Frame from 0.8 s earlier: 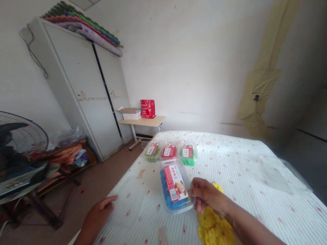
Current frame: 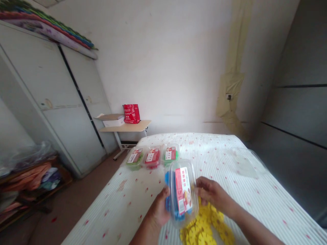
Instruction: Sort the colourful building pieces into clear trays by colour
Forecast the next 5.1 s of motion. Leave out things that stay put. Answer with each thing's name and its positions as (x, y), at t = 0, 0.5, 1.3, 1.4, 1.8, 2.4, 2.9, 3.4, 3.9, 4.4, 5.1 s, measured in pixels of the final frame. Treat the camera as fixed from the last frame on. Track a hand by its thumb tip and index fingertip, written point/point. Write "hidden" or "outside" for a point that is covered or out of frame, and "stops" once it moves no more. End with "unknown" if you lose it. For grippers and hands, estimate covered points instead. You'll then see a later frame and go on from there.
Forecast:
clear tray of blue pieces: (177, 195) (180, 200) (178, 189) (183, 186) (194, 192) (186, 189) (184, 193) (189, 194) (184, 193) (187, 190) (187, 187)
labelled clear lid of blue box: (183, 191) (190, 198) (188, 188) (194, 187) (201, 188) (193, 183) (192, 187) (195, 181) (206, 175) (206, 178) (208, 176)
blue building pieces: (174, 197) (176, 194) (177, 187) (184, 188) (190, 189) (183, 180) (186, 191) (190, 193) (189, 196) (199, 202) (197, 207)
left hand: (169, 190)/(182, 185) (177, 199)/(182, 177) (182, 205)/(176, 170) (190, 209)/(175, 168) (195, 204)/(183, 173) (186, 187)/(177, 170) (184, 189)/(173, 174) (184, 191)/(173, 175) (181, 187)/(175, 170) (185, 185)/(179, 167) (186, 186)/(176, 163)
right hand: (195, 188)/(196, 188) (199, 172)/(203, 174) (196, 174)/(197, 175) (199, 170)/(197, 175) (204, 173)/(211, 183) (206, 212)/(204, 208) (206, 207)/(203, 209) (213, 192)/(211, 196) (227, 180)/(223, 187) (225, 180)/(222, 189) (224, 183)/(222, 186)

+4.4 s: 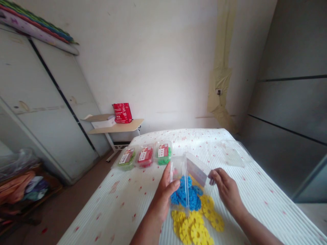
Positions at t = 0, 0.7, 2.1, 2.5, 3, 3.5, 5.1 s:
clear tray of blue pieces: (179, 184) (178, 182) (171, 190) (172, 188) (179, 189) (209, 142) (205, 151)
labelled clear lid of blue box: (196, 171) (198, 169) (188, 182) (188, 181) (187, 179) (175, 192) (132, 189)
blue building pieces: (186, 195) (180, 201) stops
left hand: (176, 180)/(170, 164) (176, 181)/(167, 160) (154, 175)/(166, 167) (155, 175)/(166, 167) (153, 177)/(166, 167) (155, 176)/(160, 168) (117, 193)/(122, 184)
right hand: (214, 171)/(211, 180) (213, 174)/(211, 177) (195, 198)/(192, 196) (190, 227)/(186, 201) (192, 215)/(186, 208) (217, 153)/(216, 158) (168, 180)/(168, 173)

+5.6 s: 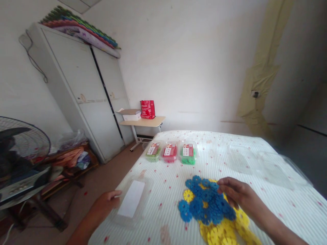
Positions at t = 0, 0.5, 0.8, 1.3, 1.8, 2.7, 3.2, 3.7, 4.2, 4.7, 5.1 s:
labelled clear lid of blue box: (131, 199) (138, 198) (146, 191) (156, 181) stops
clear tray of green pieces: (188, 156) (188, 156) (188, 156) (187, 155) (194, 160) (203, 183) (200, 185) (207, 189) (206, 192) (204, 179) (199, 176)
labelled clear lid of green box: (188, 150) (188, 150) (188, 150) (188, 150) (198, 151) (214, 183) (233, 178) (232, 184) (232, 177) (228, 185) (224, 189)
green building pieces: (188, 159) (188, 159) (188, 159) (185, 158) (193, 161) (205, 183) (203, 185) (223, 202) (221, 211) stops
left hand: (119, 199)/(124, 195) (140, 208)/(131, 189) (146, 206)/(140, 185) (157, 196)/(152, 175) (180, 169)/(182, 169) (199, 179)/(196, 165) (196, 180)/(193, 164) (203, 185)/(199, 165) (202, 194)/(197, 164) (187, 171)/(193, 165) (183, 170)/(194, 166)
right hand: (220, 186)/(218, 187) (222, 189)/(221, 191) (216, 181)/(215, 183) (187, 161)/(187, 155) (204, 164)/(203, 164) (225, 203)/(233, 213) (247, 192)/(246, 193) (246, 193)/(258, 199) (245, 190)/(243, 191) (234, 194)/(232, 192) (230, 195)/(228, 195)

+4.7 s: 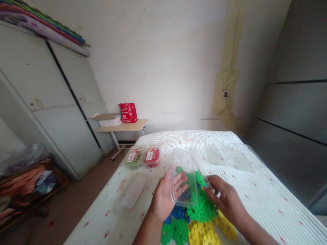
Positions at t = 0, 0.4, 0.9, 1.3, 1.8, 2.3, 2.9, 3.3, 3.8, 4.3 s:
clear tray of green pieces: (183, 178) (178, 176) (170, 175) (179, 176) (200, 145) (194, 153) stops
labelled clear lid of green box: (204, 180) (202, 183) (193, 185) (185, 182) (193, 183) (184, 174) (127, 193) (131, 193) (135, 192) (136, 192)
left hand: (166, 174)/(173, 166) (162, 173)/(174, 167) (154, 173)/(168, 163) (160, 173)/(173, 164) (187, 193)/(189, 183) (179, 183)/(180, 178) (123, 175)/(124, 181) (127, 177)/(126, 182) (126, 180)/(128, 182) (135, 184)/(129, 180)
right hand: (208, 187)/(207, 186) (205, 189)/(204, 190) (201, 200)/(196, 185) (195, 200)/(187, 191) (203, 154)/(202, 155) (207, 159)/(199, 152) (210, 173)/(204, 168) (209, 178)/(204, 173) (205, 182)/(200, 179) (174, 169)/(170, 170)

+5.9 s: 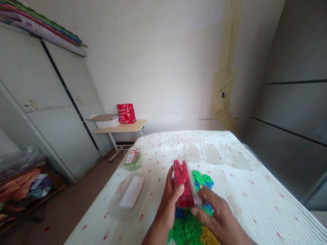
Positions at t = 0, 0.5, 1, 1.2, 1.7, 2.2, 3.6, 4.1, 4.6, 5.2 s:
clear tray of red pieces: (182, 184) (180, 187) (180, 190) (181, 188) (175, 189) (169, 187) (161, 171) (162, 149) (173, 150) (174, 150)
labelled clear lid of red box: (192, 182) (196, 185) (203, 178) (204, 177) (204, 176) (203, 176) hidden (204, 187) stops
red building pieces: (182, 184) (181, 189) (188, 196) (190, 197) (175, 204) stops
left hand: (181, 185)/(176, 167) (176, 186)/(175, 168) (173, 185)/(173, 169) (174, 185)/(172, 167) (169, 192)/(165, 164) (162, 194)/(158, 164) (148, 175)/(157, 165) (141, 175)/(150, 168) (146, 175)/(151, 170) (148, 175)/(154, 171)
right hand: (195, 209)/(199, 210) (201, 204)/(210, 211) (215, 186)/(224, 192) (216, 184)/(226, 191) (215, 187)/(221, 193) (214, 189)/(219, 195) (172, 191)/(169, 192) (171, 158)/(168, 158) (174, 155)/(175, 152) (179, 155)/(177, 155)

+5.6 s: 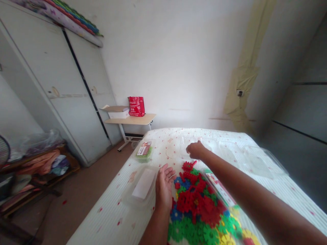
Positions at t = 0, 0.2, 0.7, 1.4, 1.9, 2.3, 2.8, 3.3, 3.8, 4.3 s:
labelled clear lid of red box: (220, 189) (220, 189) (214, 182) (171, 183) (138, 183) (143, 183) (146, 180) (142, 189) (136, 198) (135, 196)
left hand: (161, 169)/(167, 165) (162, 170)/(168, 165) (181, 172)/(185, 172) (157, 177)/(155, 166) (127, 176)/(132, 170) (130, 177)/(136, 172) (151, 189)/(140, 169) (141, 215)/(141, 181) (135, 229)/(135, 189) (142, 203)/(136, 178)
right hand: (192, 154)/(189, 154) (195, 158)/(195, 157) (222, 187)/(219, 184) (182, 181)/(186, 180) (182, 175)/(183, 176) (180, 177)/(181, 180) (157, 168)/(157, 163) (153, 183)/(153, 176) (146, 157)/(142, 155) (155, 150)/(153, 150)

